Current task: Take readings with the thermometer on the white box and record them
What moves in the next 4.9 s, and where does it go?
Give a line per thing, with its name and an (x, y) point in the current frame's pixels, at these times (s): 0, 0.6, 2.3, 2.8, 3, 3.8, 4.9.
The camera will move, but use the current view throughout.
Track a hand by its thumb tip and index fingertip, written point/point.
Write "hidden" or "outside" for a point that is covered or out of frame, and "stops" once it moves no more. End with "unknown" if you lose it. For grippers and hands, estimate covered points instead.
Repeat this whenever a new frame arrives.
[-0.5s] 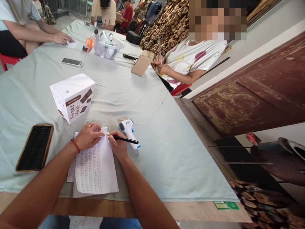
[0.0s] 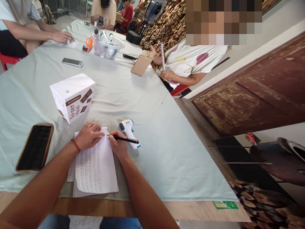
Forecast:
white Super Meal box: (74, 98) (74, 98) (96, 108) stops
white and blue infrared thermometer: (129, 133) (129, 133) (114, 131) (111, 130) stops
left hand: (99, 137)/(104, 136) (99, 137)/(104, 136) (91, 119)/(85, 110) (91, 119)/(86, 111) (91, 119)/(85, 111) (92, 119)/(86, 111) (93, 121)/(86, 111)

